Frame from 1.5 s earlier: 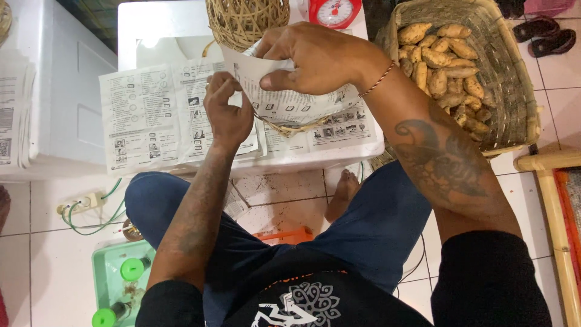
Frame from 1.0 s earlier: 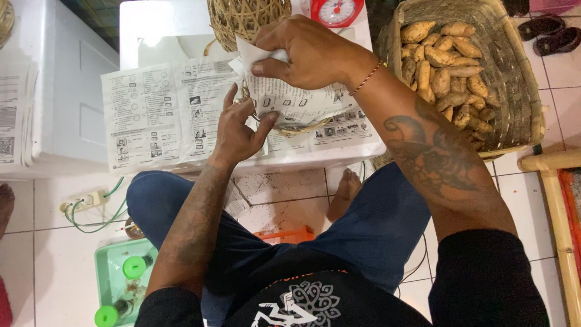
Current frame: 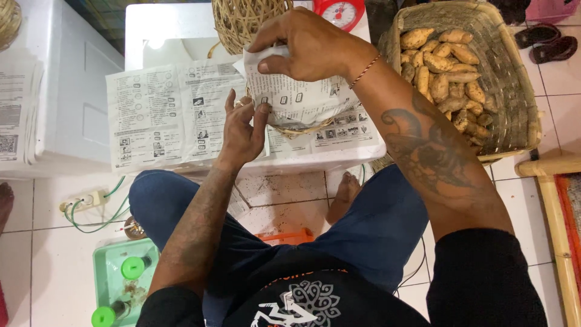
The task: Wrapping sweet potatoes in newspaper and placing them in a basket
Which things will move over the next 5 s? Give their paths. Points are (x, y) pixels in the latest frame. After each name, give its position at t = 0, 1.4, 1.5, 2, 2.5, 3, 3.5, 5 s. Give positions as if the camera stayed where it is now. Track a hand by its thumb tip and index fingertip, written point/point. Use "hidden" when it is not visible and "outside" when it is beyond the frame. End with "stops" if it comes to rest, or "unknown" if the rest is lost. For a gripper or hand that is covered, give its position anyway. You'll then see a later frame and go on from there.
printed newspaper sheet: (296, 93) (298, 89) (309, 87) (316, 83) (313, 105) (309, 106) (309, 104) (296, 80)
left hand: (263, 107)/(255, 126) (264, 111)/(261, 131) (264, 111)/(263, 128) (286, 64)/(239, 16) (325, 56)/(315, 64) (364, 73)/(350, 70) (362, 74)/(342, 76) (259, 85)/(260, 76)
right hand: (261, 68)/(251, 52) (354, 8)/outside (471, 43)/(460, 28) (339, 109)/(348, 99) (340, 107)/(356, 87) (335, 112)/(349, 72) (333, 114)/(336, 77) (335, 84)/(331, 83)

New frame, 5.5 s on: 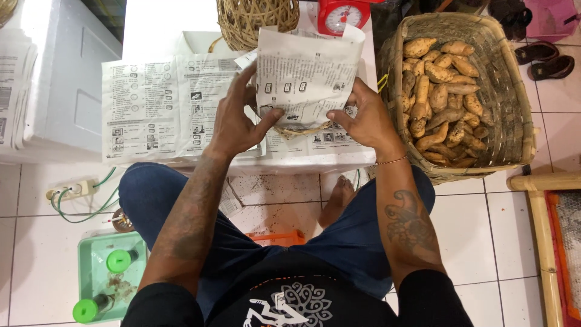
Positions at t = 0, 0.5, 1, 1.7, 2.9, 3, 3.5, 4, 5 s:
printed newspaper sheet: (304, 80) (302, 78) (301, 85) (297, 85) (296, 80) (297, 76) (297, 82) (296, 83) (297, 92)
left hand: (280, 105)/(254, 65) (266, 93)/(246, 60) (270, 91)/(264, 64) (264, 95)/(266, 77) (268, 55)/(258, 31) (262, 55)/(256, 29) (263, 54)/(270, 46) (265, 56)/(266, 43) (274, 88)/(271, 67)
right hand: (330, 114)/(332, 80) (334, 95)/(335, 68) (338, 93)/(338, 73) (330, 103)/(324, 86) (326, 66)/(324, 57) (329, 64)/(328, 54) (331, 64)/(330, 48) (331, 59)/(330, 56) (324, 67)/(325, 65)

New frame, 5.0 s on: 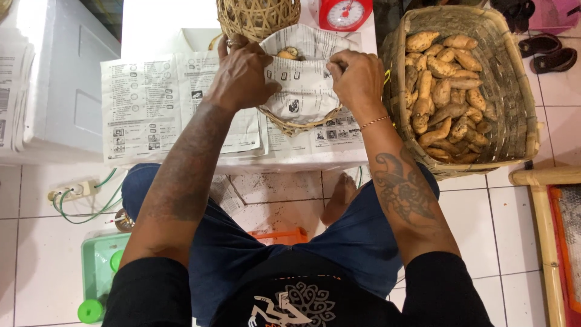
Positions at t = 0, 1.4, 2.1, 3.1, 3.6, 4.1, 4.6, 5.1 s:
small woven bamboo basket: (300, 93) (300, 93) (300, 93) (300, 90) (302, 87) (306, 92) (305, 90) (313, 93)
printed newspaper sheet: (309, 41) (309, 41) (309, 41) (316, 45) (282, 41) (265, 99) (309, 138) (311, 148)
left hand: (278, 87)/(275, 66) (276, 103)/(274, 84) (274, 105)/(273, 77) (285, 24)/(290, 39) (264, 51)/(262, 46) (265, 84)/(257, 99) (311, 150)/(310, 150) (308, 170)/(298, 155)
right hand: (328, 65)/(329, 64) (312, 119)/(314, 102) (302, 110)/(317, 70) (298, 123)/(296, 121) (343, 110)/(342, 94) (342, 86)/(345, 67) (310, 38)/(308, 33) (327, 124)/(322, 108)

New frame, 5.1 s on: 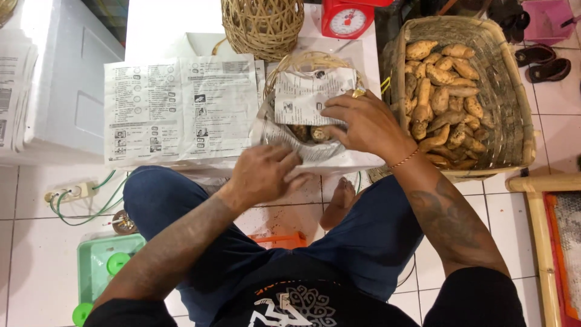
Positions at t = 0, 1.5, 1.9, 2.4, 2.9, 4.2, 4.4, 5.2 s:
printed newspaper sheet: (313, 95) (329, 97) (335, 91) stops
printed newspaper sheet: (313, 153) (321, 154) (315, 151) (330, 151) (320, 97) (295, 111) (295, 116) (319, 111)
left hand: (310, 174)/(300, 159) (307, 152)/(304, 107) (236, 139)/(230, 102) (243, 151)/(270, 142) (256, 104)/(256, 106) (256, 128)/(240, 118) (275, 137)/(267, 128) (286, 127)/(282, 133)
right hand: (329, 129)/(325, 114) (357, 100)/(359, 81) (378, 127)/(372, 109) (398, 137)/(387, 120) (388, 102)/(386, 102) (305, 105)/(312, 86) (289, 106)/(297, 96) (274, 74)/(277, 73)

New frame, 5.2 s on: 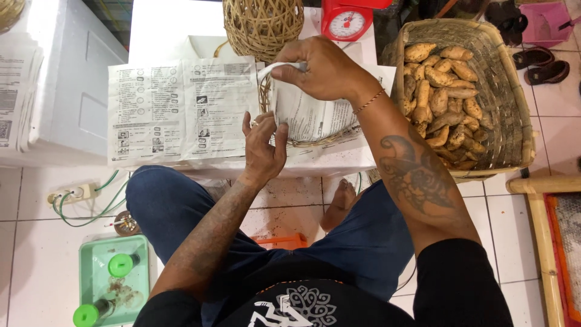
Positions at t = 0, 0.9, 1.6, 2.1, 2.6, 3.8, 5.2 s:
printed newspaper sheet: (316, 111) (313, 113) (309, 133) (308, 116) (314, 134) hidden (325, 131)
left hand: (284, 127)/(280, 132) (288, 126)/(284, 135) (283, 126)/(285, 133) (281, 123)/(279, 134) (297, 120)/(277, 95) (377, 107)/(344, 106) (367, 95)/(363, 88)
right hand: (272, 74)/(275, 74) (274, 57)/(290, 73) (272, 101)/(288, 110) unknown

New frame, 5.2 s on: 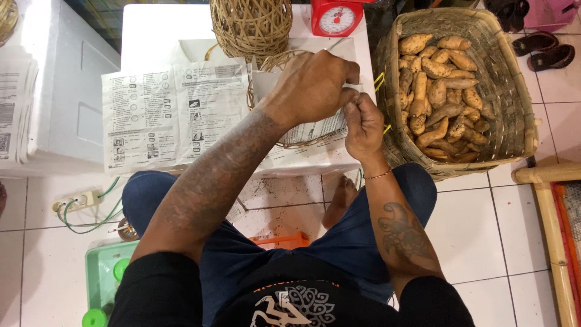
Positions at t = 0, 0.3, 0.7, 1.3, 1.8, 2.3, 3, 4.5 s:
printed newspaper sheet: (316, 129) (309, 132) (320, 111) (299, 99) (300, 97) (302, 102) (301, 103) (293, 108)
left hand: (354, 91)/(350, 84) (352, 86)/(343, 87) (338, 91)/(312, 49) (257, 79)/(260, 72) (264, 85)/(251, 61) (272, 99)/(260, 72) (271, 73)/(271, 85) (268, 70)/(268, 75)
right hand: (349, 104)/(341, 106) (338, 111)/(342, 120) (347, 101)/(340, 97) (345, 76)/(338, 73) (327, 85)/(339, 55) (328, 84)/(336, 58) (330, 77)/(338, 68) (282, 79)/(284, 55)

